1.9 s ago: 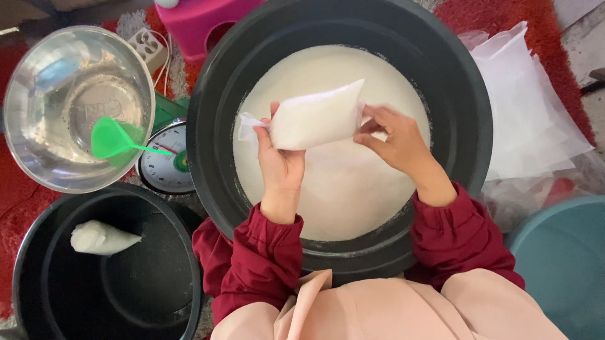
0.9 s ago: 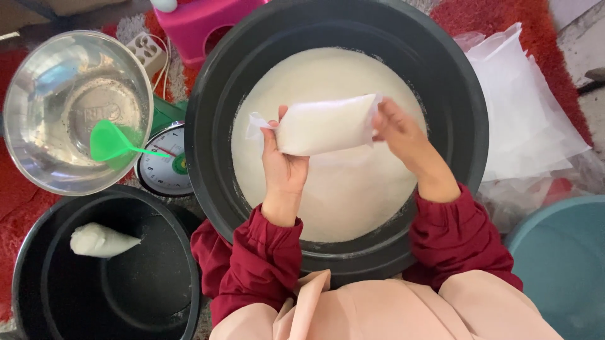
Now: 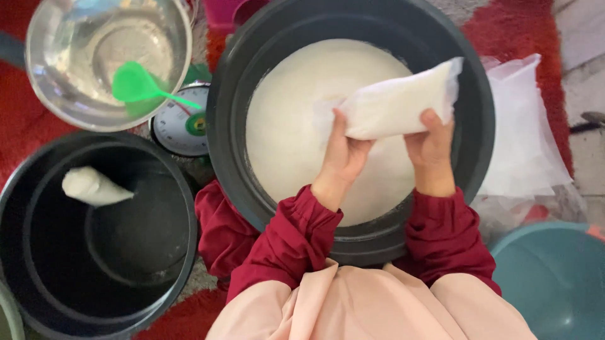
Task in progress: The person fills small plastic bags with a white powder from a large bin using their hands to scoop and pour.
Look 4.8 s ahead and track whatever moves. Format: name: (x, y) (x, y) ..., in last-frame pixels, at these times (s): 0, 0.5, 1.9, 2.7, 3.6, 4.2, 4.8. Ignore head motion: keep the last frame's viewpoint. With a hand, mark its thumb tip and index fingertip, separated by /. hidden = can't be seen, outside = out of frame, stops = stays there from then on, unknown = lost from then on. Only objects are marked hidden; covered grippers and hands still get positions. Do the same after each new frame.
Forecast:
clear plastic bag of white powder: (397, 104) (410, 107) (414, 109) (416, 110) stops
left hand: (330, 107)/(350, 98) (347, 105)/(373, 101) (353, 106)/(377, 102) (356, 107)/(379, 102) (357, 107)/(381, 104) stops
right hand: (427, 109)/(434, 88) (435, 117)/(447, 84) (442, 119)/(456, 87) (444, 120)/(457, 91) (446, 122)/(458, 93) stops

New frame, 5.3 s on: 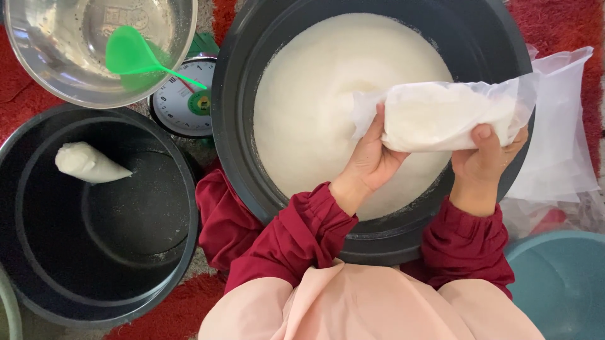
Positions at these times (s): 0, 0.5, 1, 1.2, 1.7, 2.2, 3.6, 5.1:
clear plastic bag of white powder: (450, 115) (448, 115) (448, 116) (448, 116) (448, 115) (425, 115) (406, 98) (430, 101)
left hand: (379, 104)/(408, 102) (378, 105)/(406, 104) (379, 106)/(405, 104) (379, 106)/(406, 104) (380, 106)/(406, 105) (365, 107)/(386, 103) (350, 103)/(372, 97) (364, 104)/(395, 101)
right hand: (482, 129)/(504, 98) (493, 124)/(498, 103) (514, 119)/(494, 105) (513, 119)/(494, 107) (516, 121)/(490, 114) (482, 121)/(466, 112) (460, 79)/(454, 75) (486, 90)/(483, 78)

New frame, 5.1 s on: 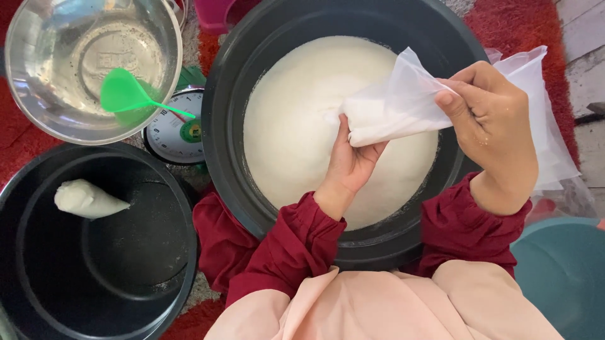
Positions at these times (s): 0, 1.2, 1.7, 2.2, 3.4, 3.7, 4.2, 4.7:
clear plastic bag of white powder: (397, 106) (400, 104) (414, 97) (436, 95) (416, 77) (419, 89) (405, 94) (434, 86)
left hand: (341, 115)/(370, 109) (340, 116)/(374, 108) (343, 115)/(388, 113) (322, 108)/(343, 135) (326, 104)/(323, 80) (304, 98)/(322, 84) (298, 98)/(322, 100) (315, 101)/(334, 108)
right hand: (437, 91)/(434, 81) (444, 81)/(440, 69) (455, 69)/(450, 65) (495, 54)/(484, 49) (513, 94)/(498, 41) (496, 63)/(503, 50) (488, 72)/(500, 61) (505, 54)/(520, 51)

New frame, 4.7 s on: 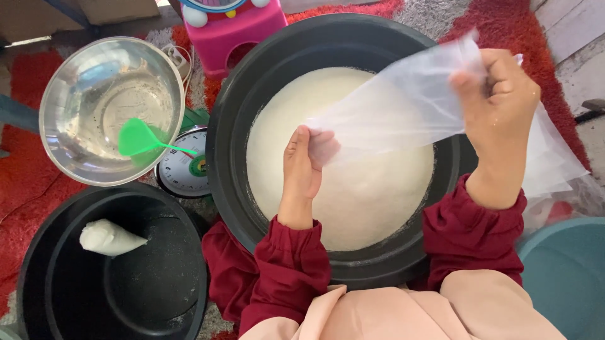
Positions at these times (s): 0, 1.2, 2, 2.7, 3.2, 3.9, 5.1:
clear plastic bag of white powder: (397, 106) (388, 109) (394, 102) (396, 106) (402, 98) (410, 100) hidden
left hand: (300, 129)/(317, 133) (318, 136)/(313, 112) (309, 134)/(316, 124) (303, 137)/(307, 117) (326, 150)/(305, 109) (313, 144)/(307, 115) (332, 133)/(327, 117)
right hand: (447, 75)/(461, 70) (430, 79)/(438, 74) (449, 71)/(462, 81) (452, 71)/(460, 78) (476, 61)/(469, 81) (461, 77)/(459, 79) (515, 120)/(536, 103)

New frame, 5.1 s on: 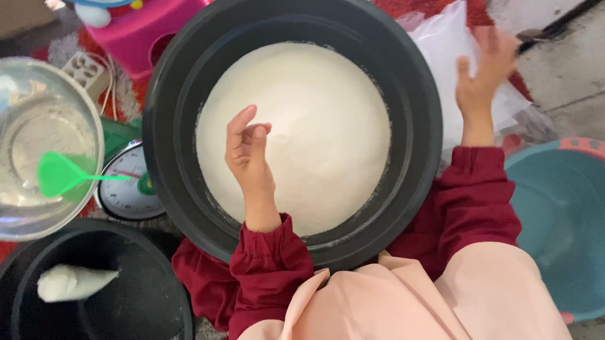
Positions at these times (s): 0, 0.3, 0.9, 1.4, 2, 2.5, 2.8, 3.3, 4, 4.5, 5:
knotted plastic bag of white powder: (73, 283) (73, 283) (73, 283) (73, 283) (73, 283) (73, 310) (92, 323) (96, 299) (272, 147) (282, 153) (277, 159)
left hand: (264, 128)/(253, 112) (257, 130)/(246, 112) (251, 135)/(251, 125) (257, 177)/(222, 157) (65, 294)/(32, 332) (84, 293)/(43, 332) (86, 315)/outside (118, 306)/(32, 328) (294, 160)/(251, 138) (300, 168)/(264, 143) (276, 167)/(271, 158)
right hand: (459, 58)/(477, 35) (404, 52)/(412, 39) (460, 84)/(461, 70) (331, 124)/(325, 102) (355, 119)/(345, 110) (359, 108)/(353, 103) (377, 110)/(370, 104) (391, 129)/(388, 123) (354, 152)/(351, 149) (278, 172)/(285, 142) (283, 177)/(274, 161)

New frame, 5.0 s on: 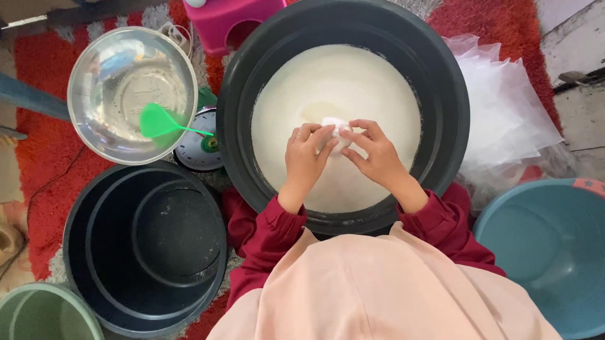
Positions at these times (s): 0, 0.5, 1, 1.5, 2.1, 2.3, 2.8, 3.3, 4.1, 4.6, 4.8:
left hand: (337, 140)/(335, 130) (333, 141)/(330, 142) (338, 147)/(338, 139) (339, 145)/(335, 140) (333, 145)/(333, 139) (334, 145)/(332, 139) (333, 142)/(333, 136) stops
right hand: (341, 149)/(338, 133) (339, 139)/(335, 131) (347, 136)/(344, 138) (347, 139)/(344, 138) (342, 139)/(343, 141) (346, 137)/(347, 137) (340, 148)/(346, 141) (342, 141)/(346, 141) (335, 143)/(347, 142) (335, 147)/(341, 147) (339, 148)/(344, 146)

